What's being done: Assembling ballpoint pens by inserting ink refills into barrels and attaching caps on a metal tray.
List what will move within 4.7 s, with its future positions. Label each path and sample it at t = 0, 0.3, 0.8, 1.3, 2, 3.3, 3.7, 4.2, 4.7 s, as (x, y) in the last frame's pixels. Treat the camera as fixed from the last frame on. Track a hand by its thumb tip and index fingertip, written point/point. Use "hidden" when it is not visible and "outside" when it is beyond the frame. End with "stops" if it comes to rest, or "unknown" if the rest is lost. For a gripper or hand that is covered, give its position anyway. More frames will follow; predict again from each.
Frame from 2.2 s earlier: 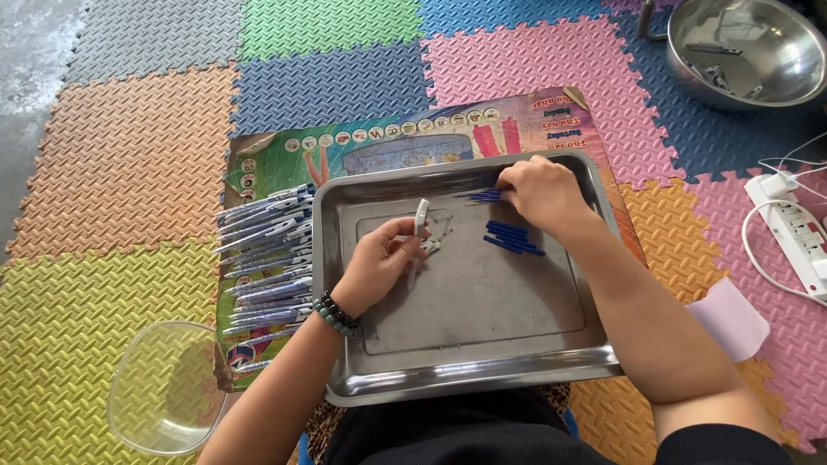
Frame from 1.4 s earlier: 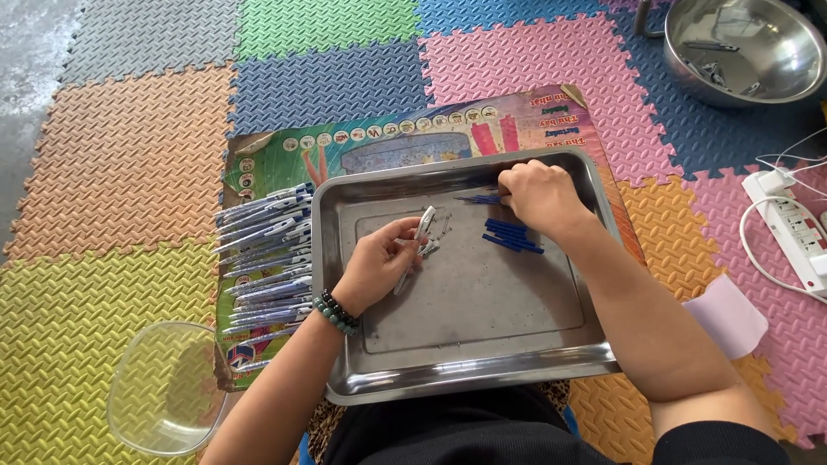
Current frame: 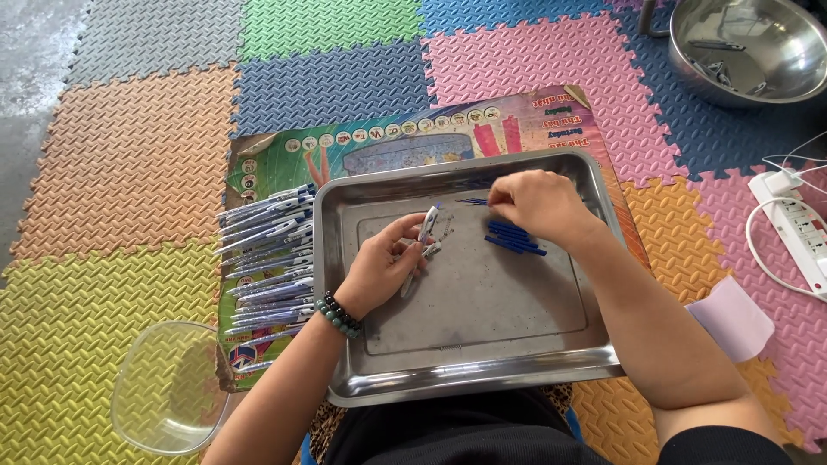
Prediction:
white and clear pen barrel: (423, 236) (413, 235) (414, 241) (429, 239) (424, 218) (428, 221) (429, 221) (425, 221) (419, 217)
blue pen plunger cap: hidden (500, 224) (482, 183) (459, 206) (458, 195) (457, 204) (455, 209) (451, 206) (447, 203)
left hand: (417, 248)/(424, 212) (407, 241)/(393, 182) (411, 239)/(403, 188) (423, 254)/(430, 218) (414, 236)/(429, 213) (421, 232)/(428, 215) (421, 233)/(429, 215) (419, 232)/(426, 216) (412, 228)/(419, 213)
right hand: (499, 208)/(496, 206) (504, 222)/(508, 221) (479, 193)/(470, 186) (452, 210)/(450, 203) (474, 191)/(465, 178) (464, 202)/(460, 203) (454, 203)/(462, 209) (458, 198)/(463, 223) (452, 204)/(448, 204)

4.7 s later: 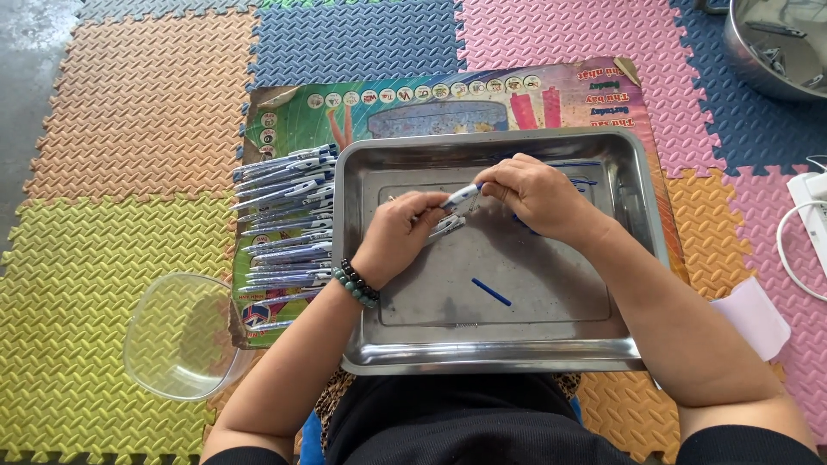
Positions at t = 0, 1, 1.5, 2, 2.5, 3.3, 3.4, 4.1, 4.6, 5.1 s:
white and clear pen barrel: (454, 200) (294, 222) stops
white and clear pen barrel: hidden hidden (425, 218) (474, 229) (479, 241) (478, 245) (477, 242) (461, 236) stops
left hand: (441, 210)/(450, 195) (411, 229)/(412, 213) (410, 233)/(410, 216) (467, 247)/(475, 207) (474, 264)/(479, 220) (469, 269)/(480, 226) (469, 270)/(478, 225) (455, 262)/(466, 197) (458, 259)/(470, 200) (463, 260)/(474, 203)
right hand: (485, 188)/(480, 188) (463, 329)/(465, 314) (478, 284)/(475, 277) (513, 201)/(507, 186) (490, 217)/(494, 201) (498, 227)/(490, 223) (503, 220)/(496, 219) (540, 216)/(546, 213) (543, 232)/(548, 225) (563, 196)/(562, 182)

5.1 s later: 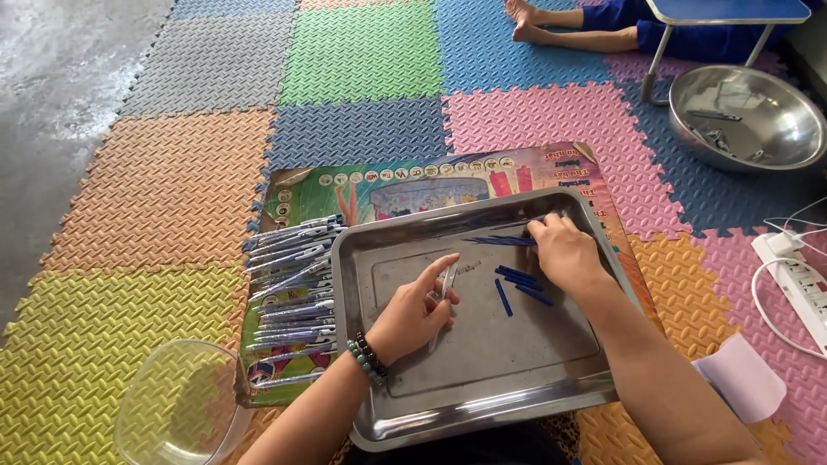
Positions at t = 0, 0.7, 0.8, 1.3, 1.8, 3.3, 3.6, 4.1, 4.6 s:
white and clear pen barrel: (446, 287) (439, 277) (442, 278) (446, 279) (452, 284) (447, 270) stops
thin blue ink refill: (507, 240) (473, 247) (474, 253) (477, 247) (475, 253) hidden hidden hidden hidden
blue pen plunger cap: (504, 297) (504, 297) (504, 297) (504, 297) (504, 297) (474, 250) (469, 250) (467, 244) (461, 255)
left hand: (445, 308)/(454, 255) (439, 286)/(443, 243) (441, 289)/(450, 253) (446, 292)/(455, 254) (448, 296)/(463, 258) (442, 277)/(455, 254) (436, 272)/(451, 255) stops
right hand: (538, 248)/(536, 235) (496, 246)/(494, 242) (494, 252)/(492, 248) (501, 230)/(498, 229) (482, 238)/(469, 233) (477, 246)/(475, 224) (479, 241)/(473, 243) (479, 243)/(471, 239) (469, 249)/(460, 250)

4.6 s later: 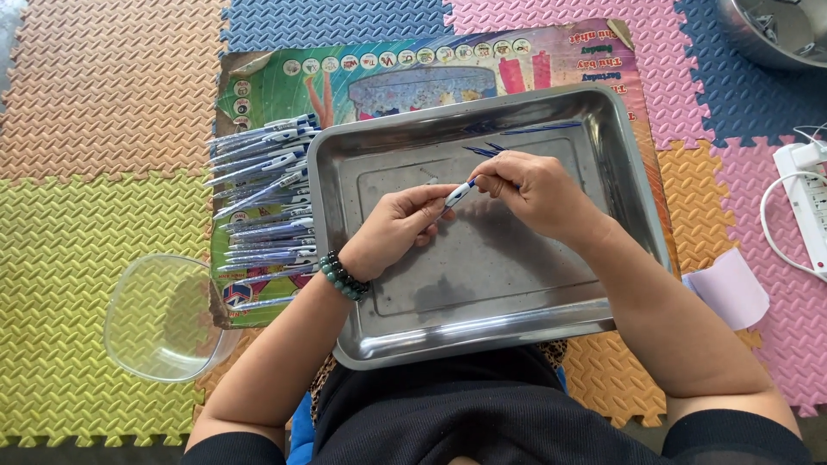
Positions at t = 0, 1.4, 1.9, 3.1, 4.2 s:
white and clear pen barrel: (452, 200) (310, 133) (293, 156) hidden hidden
white and clear pen barrel: hidden (408, 208) (408, 208) (421, 199) (445, 197)
blue pen plunger cap: (472, 183) (318, 106) (290, 107) hidden hidden
left hand: (439, 202)/(454, 189) (299, 143)/(305, 122) (279, 147)/(291, 127) (411, 212)/(418, 198) (441, 212)/(449, 182)
right hand: (481, 177)/(471, 178) (478, 182)/(473, 177) (493, 190)/(495, 185) (498, 171)/(498, 165) (517, 170)/(522, 157)

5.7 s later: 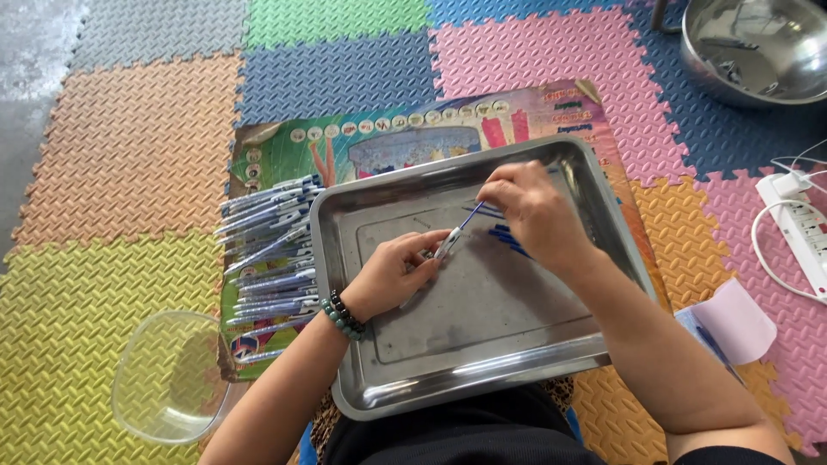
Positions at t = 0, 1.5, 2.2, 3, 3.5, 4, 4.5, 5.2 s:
white and clear pen barrel: (443, 249) (433, 258) (437, 252) (443, 243) (444, 241) (451, 235) (450, 236) (282, 237)
blue pen plunger cap: hidden (463, 223) (470, 213) (473, 229) (473, 229) (479, 215) (394, 216) (308, 216)
left hand: (433, 264)/(447, 229) (428, 273)/(440, 220) (434, 267)/(443, 211) (435, 251)/(451, 230) (435, 250)/(448, 231) (431, 253)/(442, 238) (427, 253)/(438, 240) (265, 254)/(272, 242)
right hand: (483, 202)/(480, 200) (474, 228)/(470, 220) (485, 217)/(482, 209) (485, 219)/(474, 225) (481, 224)/(482, 231) (482, 211)/(480, 220) (478, 214)/(481, 225) (468, 227)/(472, 228)

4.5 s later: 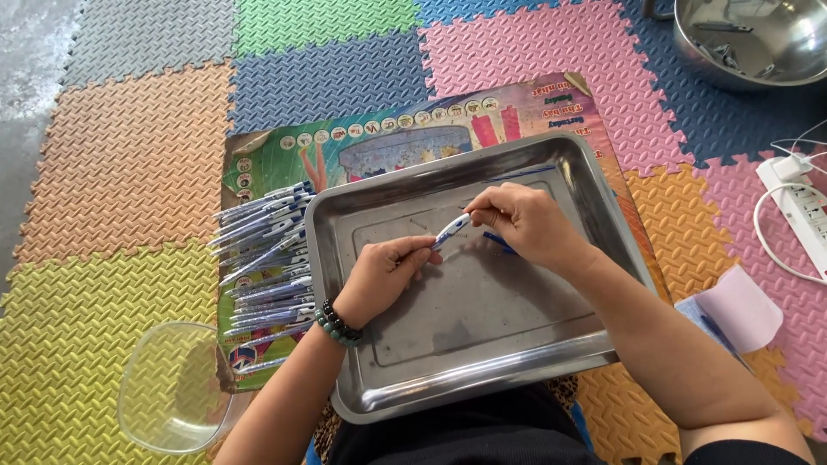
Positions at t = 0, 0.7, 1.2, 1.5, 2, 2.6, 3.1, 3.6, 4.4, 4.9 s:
white and clear pen barrel: (445, 234) (280, 243) hidden hidden hidden hidden hidden hidden hidden hidden
white and clear pen barrel: hidden (398, 261) (410, 247) (414, 246) (429, 238) (424, 236) (426, 237) (429, 239) (432, 244) (418, 246)
thin blue ink refill: hidden hidden hidden hidden hidden (490, 203) (487, 209) (460, 209) (449, 221) (417, 204)
blue pen plunger cap: (388, 216) (304, 221) hidden hidden hidden hidden hidden hidden hidden hidden
left hand: (422, 252)/(433, 239) (263, 260)/(270, 248) (402, 269)/(402, 256) (401, 261)/(405, 253) (419, 254)/(425, 239) (418, 252)/(422, 232) (417, 256)/(424, 236) (419, 259)/(426, 238) (423, 263)/(431, 238) (416, 250)/(407, 199)
right hand: (470, 211)/(474, 222) (463, 224)/(467, 224) (475, 218)/(473, 213) (468, 210)/(465, 205) (457, 216)/(457, 211) (499, 197)/(498, 191) (506, 215)/(508, 210) (476, 206)/(474, 201) (476, 210)/(478, 201) (472, 202)/(477, 197)

